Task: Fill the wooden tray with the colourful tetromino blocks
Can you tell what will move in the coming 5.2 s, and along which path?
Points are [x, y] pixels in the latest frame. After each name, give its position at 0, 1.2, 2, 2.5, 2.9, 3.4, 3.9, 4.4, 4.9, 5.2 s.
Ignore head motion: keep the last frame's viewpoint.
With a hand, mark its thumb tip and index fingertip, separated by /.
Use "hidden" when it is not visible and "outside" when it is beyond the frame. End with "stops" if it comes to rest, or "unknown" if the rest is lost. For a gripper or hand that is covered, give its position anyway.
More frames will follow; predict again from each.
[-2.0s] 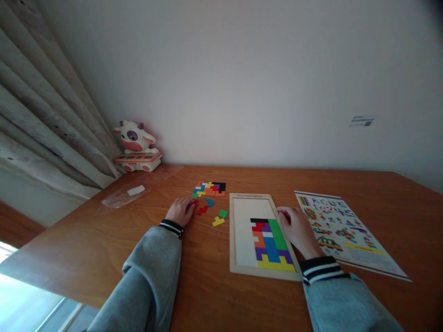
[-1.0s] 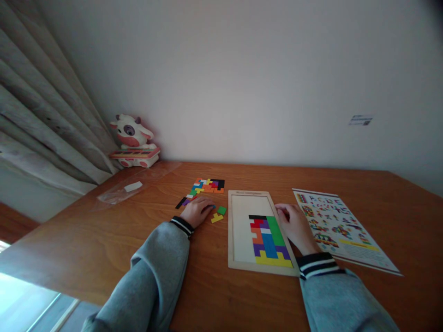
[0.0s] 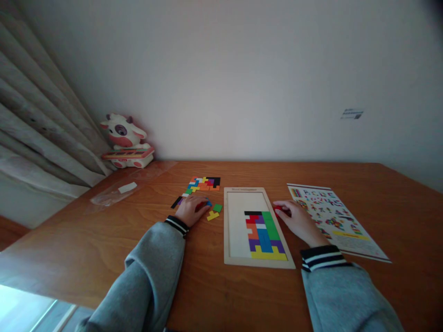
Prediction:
left hand: [209, 207]/[208, 202] [215, 211]/[217, 203] [214, 208]/[216, 202] [211, 206]/[213, 199] [209, 205]/[209, 194] [207, 201]/[209, 197] [209, 195]/[208, 192] [209, 196]/[209, 197] [206, 196]/[205, 193] [211, 196]/[208, 189]

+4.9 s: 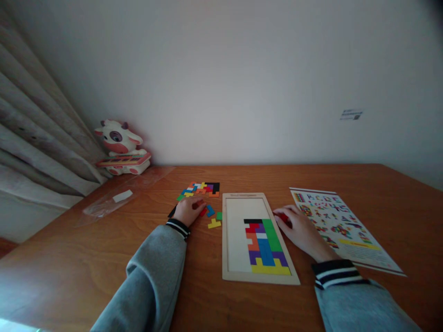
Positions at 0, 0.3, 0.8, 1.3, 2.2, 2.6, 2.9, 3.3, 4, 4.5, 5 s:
orange L-shaped block: [204, 196] [205, 200] [239, 221] [242, 223] [245, 224] [246, 226] [246, 225] [242, 220] stops
left hand: [205, 203]/[203, 200] [209, 204]/[207, 196] [243, 222]/[244, 220] [239, 225]/[246, 222] [241, 225]/[249, 223] [242, 225]/[249, 223] [242, 225]/[246, 224] [219, 220]/[223, 212] [205, 216]/[208, 211] [203, 213]/[208, 208] [201, 210]/[205, 206]

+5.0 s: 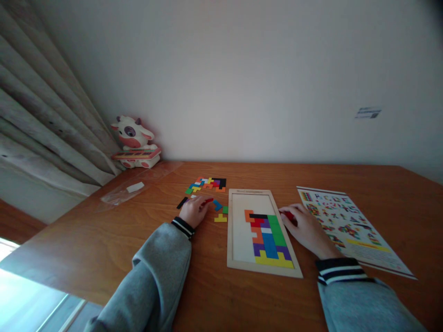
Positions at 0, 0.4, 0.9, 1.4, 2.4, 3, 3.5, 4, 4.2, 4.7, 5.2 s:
green square block: [225, 209] [225, 209] [224, 210] [221, 210] [221, 211] [247, 231] [249, 227] stops
yellow T-shaped block: [220, 219] [220, 219] [224, 219] hidden hidden [208, 221] stops
left hand: [208, 203]/[212, 199] [214, 209]/[218, 204] [221, 219]/[226, 213] [220, 218]/[223, 215] [219, 214]/[223, 210] [244, 235]/[250, 235] [247, 243]/[250, 232] [248, 243]/[251, 229] [246, 240]/[250, 228] [216, 209]/[217, 200] [193, 205]/[195, 202]

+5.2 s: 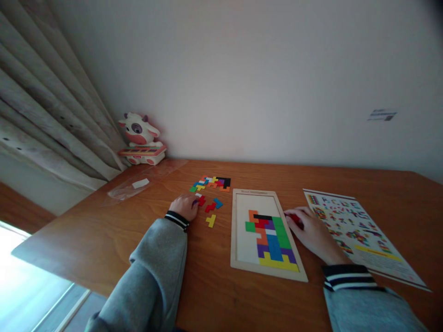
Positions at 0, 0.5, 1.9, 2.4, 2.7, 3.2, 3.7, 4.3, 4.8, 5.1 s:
purple T-shaped block: hidden hidden [239, 225] [247, 242] [248, 241] [251, 239] [253, 236] [256, 235] stops
left hand: [197, 203]/[199, 200] [198, 201]/[201, 200] [243, 226]/[246, 222] [246, 248]/[253, 243] [240, 248]/[251, 246] [248, 249]/[256, 241] [245, 251]/[257, 248] [246, 251]/[260, 247] [247, 246]/[257, 235] [248, 247]/[257, 235]

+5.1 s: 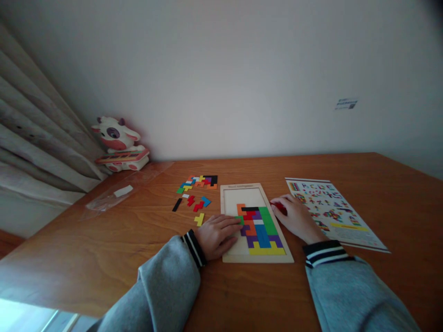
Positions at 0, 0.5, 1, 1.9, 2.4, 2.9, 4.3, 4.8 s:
red tetromino block: [279, 207] [280, 206] [281, 203] [280, 200] [265, 200] [244, 219] [233, 215] [231, 215]
left hand: [236, 240]/[244, 228] [236, 240]/[243, 226] [227, 228]/[231, 216] [238, 224]/[245, 215] [236, 221]/[240, 212] [239, 223]/[240, 219] [229, 219]/[232, 217] [225, 218]/[228, 218]
right hand: [274, 205]/[272, 204] [276, 206]/[272, 201] [278, 204]/[276, 201] [281, 202]/[276, 198] [269, 202]/[264, 198] [247, 221]/[245, 218] [275, 196]/[273, 195] [273, 196]/[271, 195]

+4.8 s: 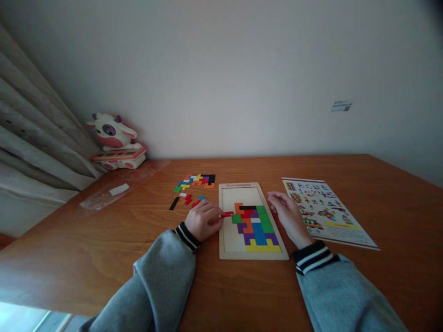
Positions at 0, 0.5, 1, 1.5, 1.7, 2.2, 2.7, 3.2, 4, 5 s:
red tetromino block: [228, 214] [228, 215] [226, 217] [208, 206] hidden hidden hidden hidden hidden hidden
orange tetromino block: [210, 185] [210, 185] [210, 185] [210, 185] [210, 185] [210, 189] [209, 192] [209, 194] [210, 207] [208, 207]
left hand: [222, 217]/[225, 217] [222, 219]/[226, 219] [224, 219]/[229, 218] [207, 208]/[212, 206] [201, 206]/[205, 205] [217, 204]/[213, 189] [218, 204]/[215, 191] [214, 203]/[212, 197] [214, 208]/[214, 204] [214, 210]/[215, 201]

